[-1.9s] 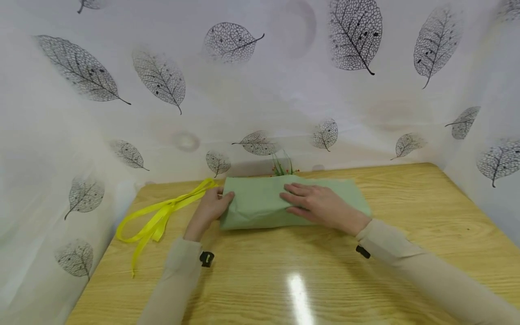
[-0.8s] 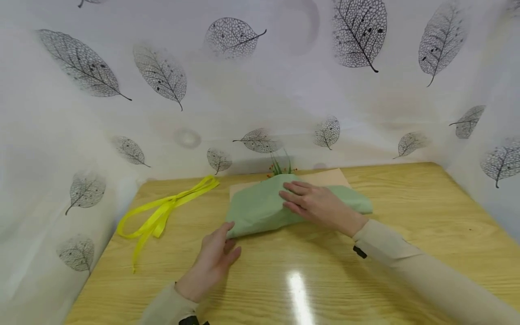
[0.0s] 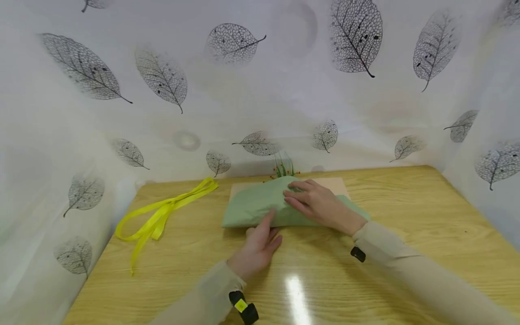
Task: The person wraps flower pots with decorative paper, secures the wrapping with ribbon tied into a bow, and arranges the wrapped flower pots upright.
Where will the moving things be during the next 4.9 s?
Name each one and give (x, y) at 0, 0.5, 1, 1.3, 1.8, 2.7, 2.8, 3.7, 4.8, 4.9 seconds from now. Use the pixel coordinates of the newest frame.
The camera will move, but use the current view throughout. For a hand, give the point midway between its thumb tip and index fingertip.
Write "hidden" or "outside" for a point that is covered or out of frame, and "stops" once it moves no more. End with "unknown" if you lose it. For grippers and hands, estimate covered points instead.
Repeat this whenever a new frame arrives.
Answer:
small potted flower plant: (283, 170) (283, 170) (283, 170) (283, 170) (283, 170) (279, 173) (279, 173) (271, 180) (267, 182) (267, 182)
left hand: (270, 213) (264, 209) (229, 200) (235, 215) (235, 214) (245, 201) (244, 199) (249, 199) (253, 201) (256, 201)
right hand: (286, 199) (280, 200) (280, 199) (280, 199) (279, 196) (280, 191) (280, 191) (270, 201) (268, 207) (269, 208)

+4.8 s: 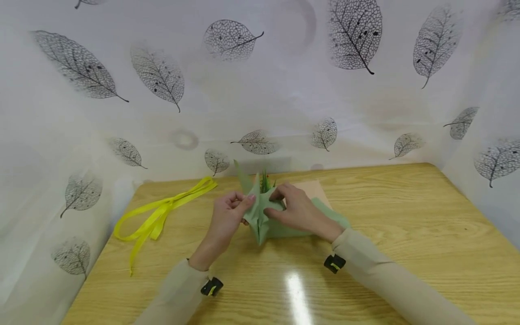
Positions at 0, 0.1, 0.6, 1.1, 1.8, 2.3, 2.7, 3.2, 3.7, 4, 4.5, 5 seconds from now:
green and peach wrapping paper: (279, 210) (279, 210) (280, 215) (278, 214) (278, 212) (277, 213) (278, 212) (279, 212) (293, 212) stops
left hand: (252, 201) (255, 200) (261, 200) (265, 204) (270, 208) (270, 213) (273, 216) stops
right hand: (267, 207) (268, 207) (270, 207) (275, 204) (287, 211) (286, 215) (288, 222) (291, 224) (327, 202) (333, 207) (331, 199) (341, 230)

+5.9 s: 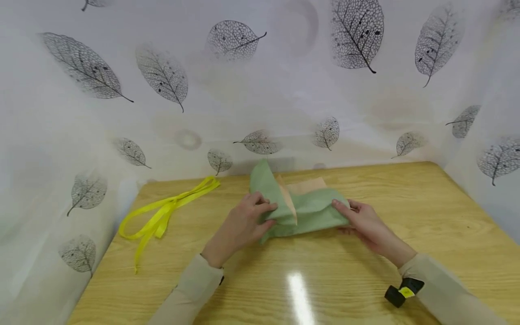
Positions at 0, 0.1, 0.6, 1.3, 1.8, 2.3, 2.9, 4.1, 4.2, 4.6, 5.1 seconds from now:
green and peach wrapping paper: (296, 209) (295, 207) (296, 208) (295, 207) (295, 207) (292, 205) (290, 203) (294, 204) (293, 204) (290, 203) (285, 201)
right hand: (333, 204) (331, 205) (329, 206) (326, 196) (326, 201) (317, 194) (310, 195) (309, 200) (304, 204) (301, 204) (300, 202)

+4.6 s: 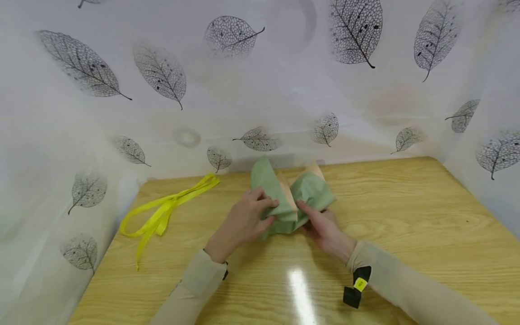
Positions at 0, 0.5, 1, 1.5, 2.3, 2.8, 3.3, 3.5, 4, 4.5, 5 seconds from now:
green and peach wrapping paper: (290, 200) (284, 198) (273, 192) (271, 195) (271, 196) (271, 196) (271, 196) (271, 196) (272, 199) (277, 202) (280, 207)
left hand: (277, 213) (277, 213) (273, 215) (267, 197) (268, 187) (267, 191) (266, 205) (265, 205) (264, 206) (267, 210) (270, 215)
right hand: (301, 201) (299, 198) (277, 202) (272, 210) (264, 219) unknown

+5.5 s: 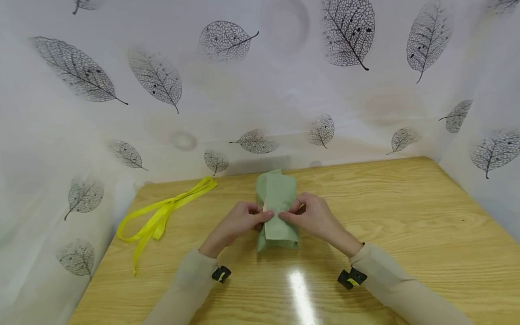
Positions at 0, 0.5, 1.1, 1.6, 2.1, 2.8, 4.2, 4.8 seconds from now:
left hand: (269, 219) (265, 219) (264, 222) (272, 224) (273, 223) (275, 226) (185, 205) (200, 217)

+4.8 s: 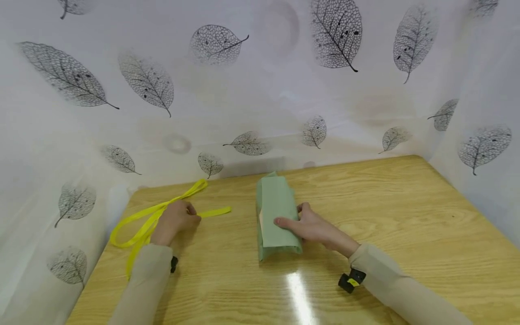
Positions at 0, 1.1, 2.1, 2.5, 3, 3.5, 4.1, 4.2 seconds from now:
green and peach wrapping paper: (278, 215) (277, 215) (277, 215) (278, 216) (272, 216) (258, 221) (253, 223) (253, 224)
yellow ribbon: (158, 213) (166, 213) (173, 212) stops
left hand: (195, 220) (227, 199) (250, 206) (267, 222) (266, 230) (254, 233) (250, 235) (250, 235)
right hand: (287, 216) (287, 216) (287, 216) (287, 215) (282, 216) (268, 219) (273, 188) (269, 183)

